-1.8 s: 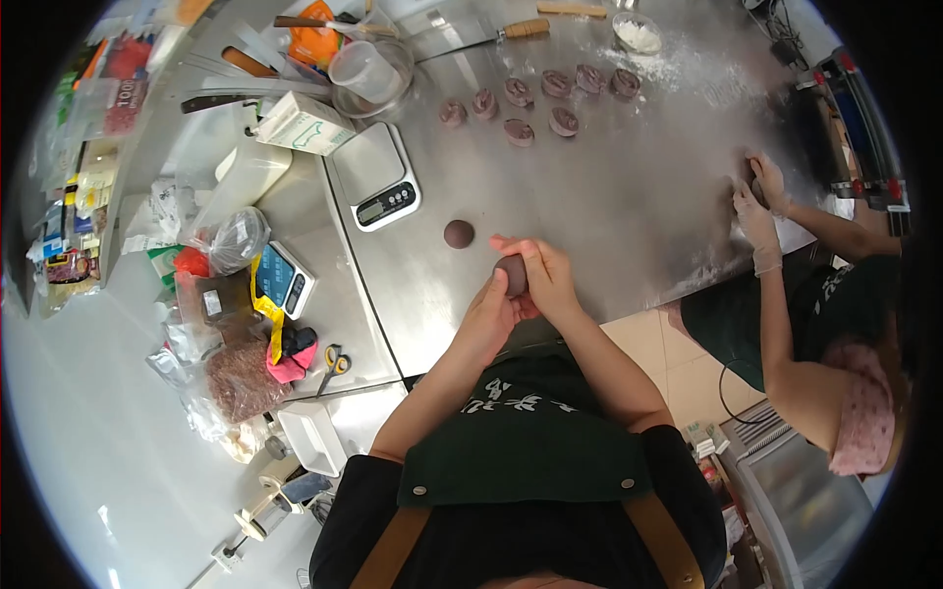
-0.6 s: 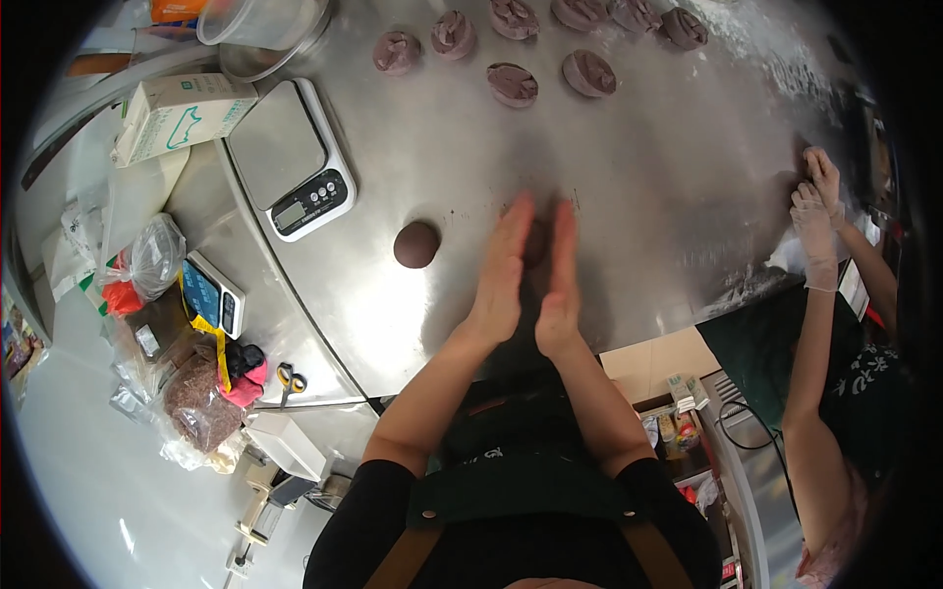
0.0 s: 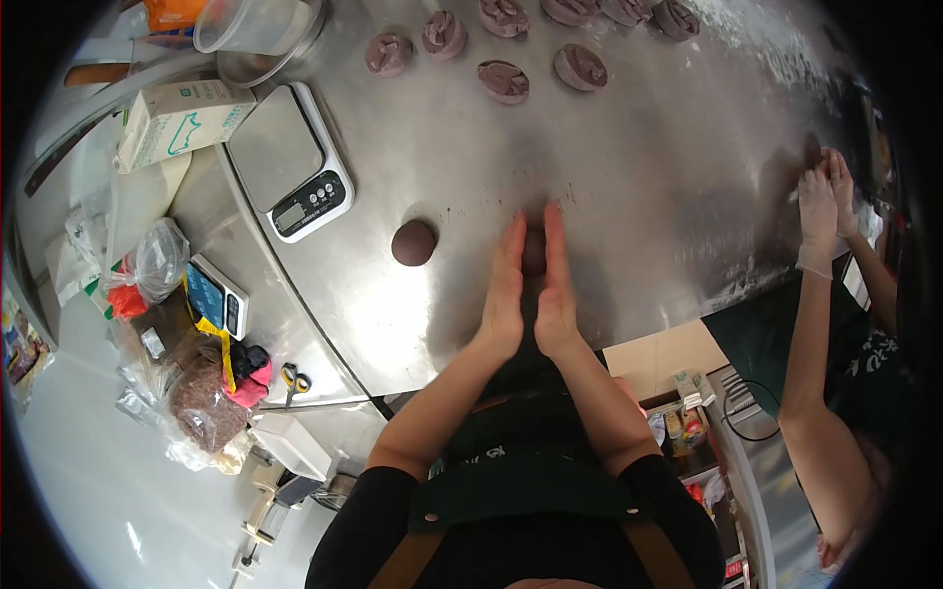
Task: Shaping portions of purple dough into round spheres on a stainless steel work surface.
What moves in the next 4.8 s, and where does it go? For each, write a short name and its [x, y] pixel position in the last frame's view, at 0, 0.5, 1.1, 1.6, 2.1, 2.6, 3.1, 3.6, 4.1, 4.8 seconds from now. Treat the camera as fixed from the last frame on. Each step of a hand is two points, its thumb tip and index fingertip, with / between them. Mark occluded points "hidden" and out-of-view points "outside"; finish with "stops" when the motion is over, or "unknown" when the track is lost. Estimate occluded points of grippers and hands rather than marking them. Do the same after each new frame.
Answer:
purple dough ball: [533, 250] [537, 253] [538, 254] [534, 255] [541, 263] [541, 269] [549, 278] [544, 268] [544, 271] [554, 282]
left hand: [513, 268]/[516, 219] [535, 275]/[532, 216] [527, 269]/[509, 207] [519, 291]/[514, 235] [538, 288]/[531, 231] [527, 296]/[532, 239] [534, 311]/[534, 247] [535, 281]/[537, 226] [533, 286]/[526, 226] [544, 304]/[541, 244]

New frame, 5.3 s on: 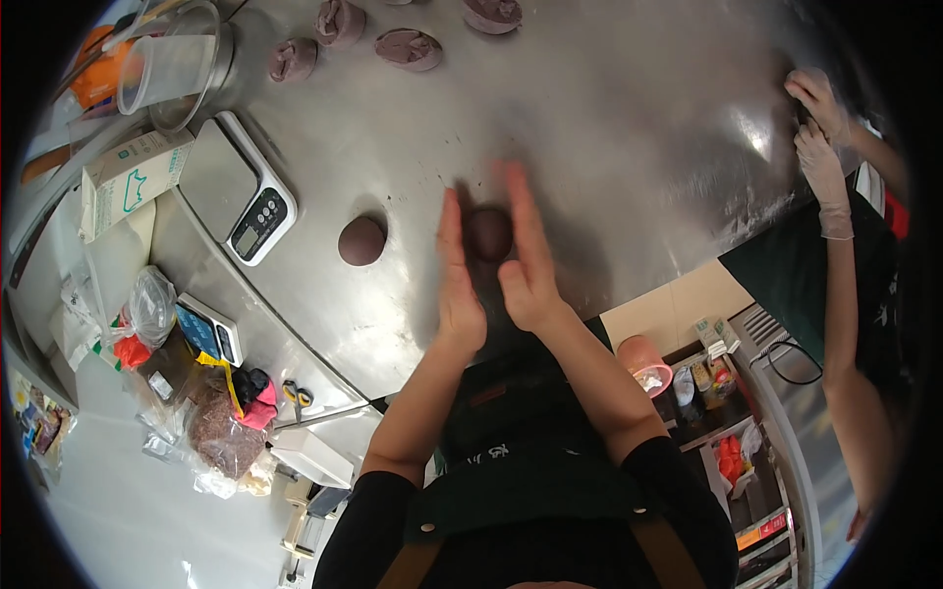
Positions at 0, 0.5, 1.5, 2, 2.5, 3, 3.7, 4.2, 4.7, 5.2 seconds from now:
purple dough ball: [489, 234] [502, 235] [507, 242] [518, 256] [501, 235] [500, 236] [492, 229] stops
left hand: [486, 257]/[479, 194] [518, 262]/[497, 192] [489, 284]/[482, 212] [508, 286]/[498, 219] [490, 268]/[476, 208] [469, 257]/[461, 197] [471, 244]/[476, 188] unknown
right hand: [494, 263]/[508, 176] [500, 260]/[514, 183] [518, 262]/[522, 179] [530, 288]/[540, 208] [494, 264]/[516, 185] [502, 255]/[521, 184] unknown

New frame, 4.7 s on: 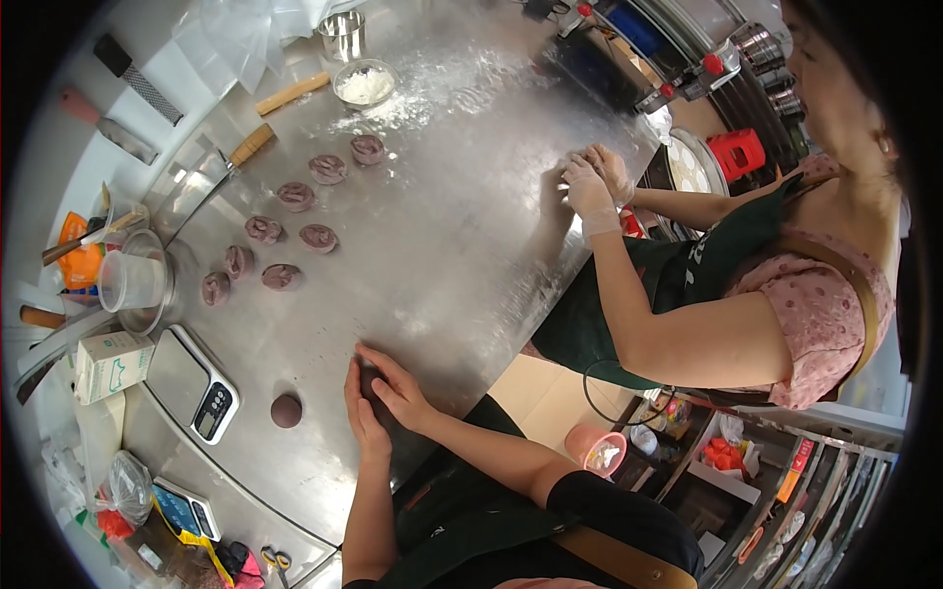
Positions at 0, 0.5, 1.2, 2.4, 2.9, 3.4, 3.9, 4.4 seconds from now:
purple dough ball: [370, 381] [371, 383] [372, 382] [381, 380] [381, 380] [380, 384] [388, 395] [366, 385]

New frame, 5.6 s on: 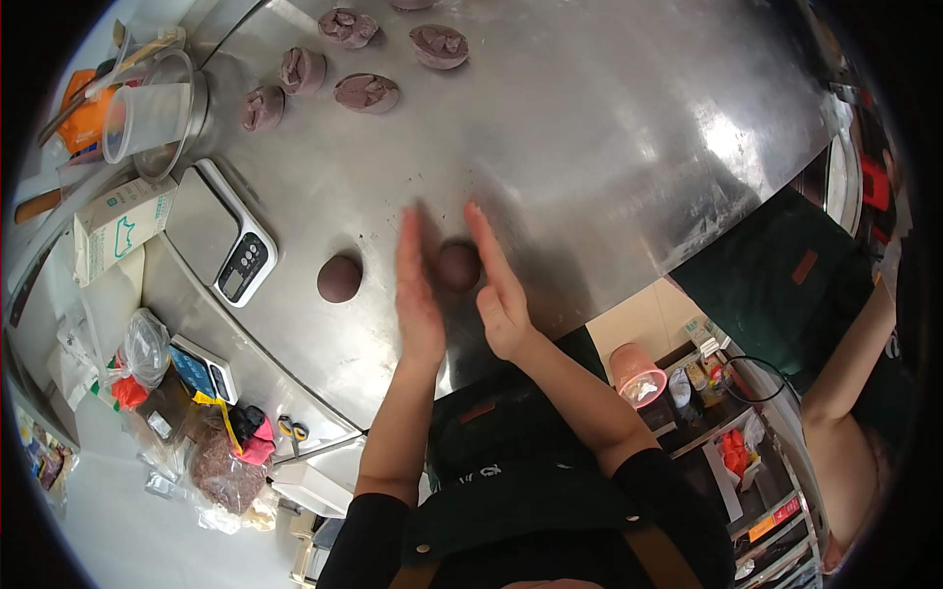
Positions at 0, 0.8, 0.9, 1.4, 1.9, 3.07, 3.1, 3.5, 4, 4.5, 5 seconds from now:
purple dough ball: [458, 265] [467, 274] [466, 281] [470, 279] [468, 274] [469, 276] [472, 276] [480, 282] [460, 271] [467, 271] [468, 271]
left hand: [418, 274]/[428, 217] [470, 295]/[453, 234] [469, 299]/[454, 235] [466, 318]/[451, 247] [405, 280]/[408, 234] [471, 317]/[456, 242] [470, 317]/[455, 242] [459, 320]/[451, 253] [393, 289]/[404, 238] [437, 301]/[439, 241] [423, 295]/[421, 228]
right hand: [478, 284]/[481, 214] [470, 280]/[472, 205] [475, 289]/[479, 212] [469, 280]/[470, 210] [479, 281]/[486, 209] [475, 290]/[480, 213] [478, 292]/[483, 215] [483, 308]/[491, 234] [475, 296]/[487, 218] [466, 287]/[473, 207] [478, 289]/[477, 214]

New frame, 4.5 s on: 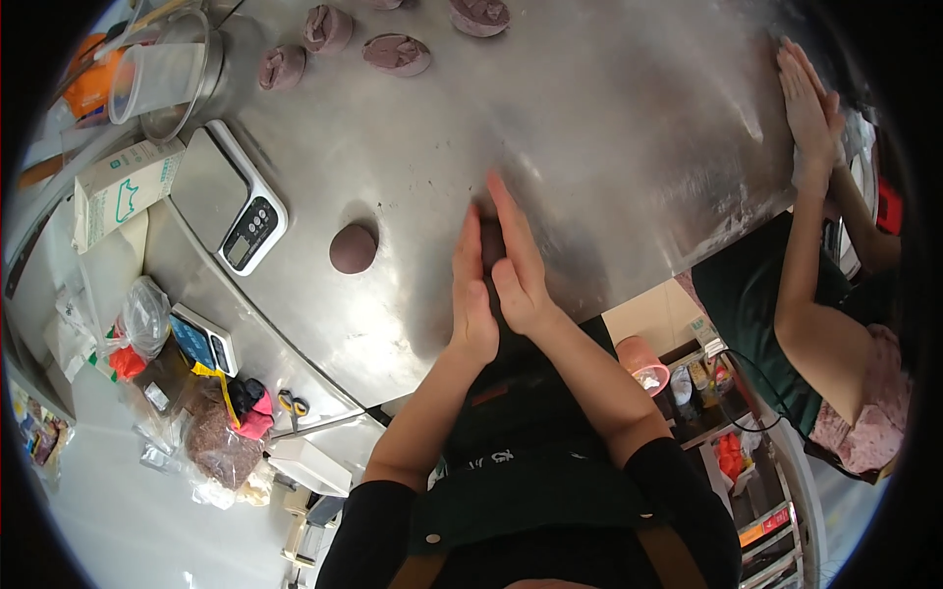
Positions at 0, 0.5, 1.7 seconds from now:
left hand: [458, 276]/[462, 214] [446, 268]/[444, 199] [467, 287]/[462, 226]

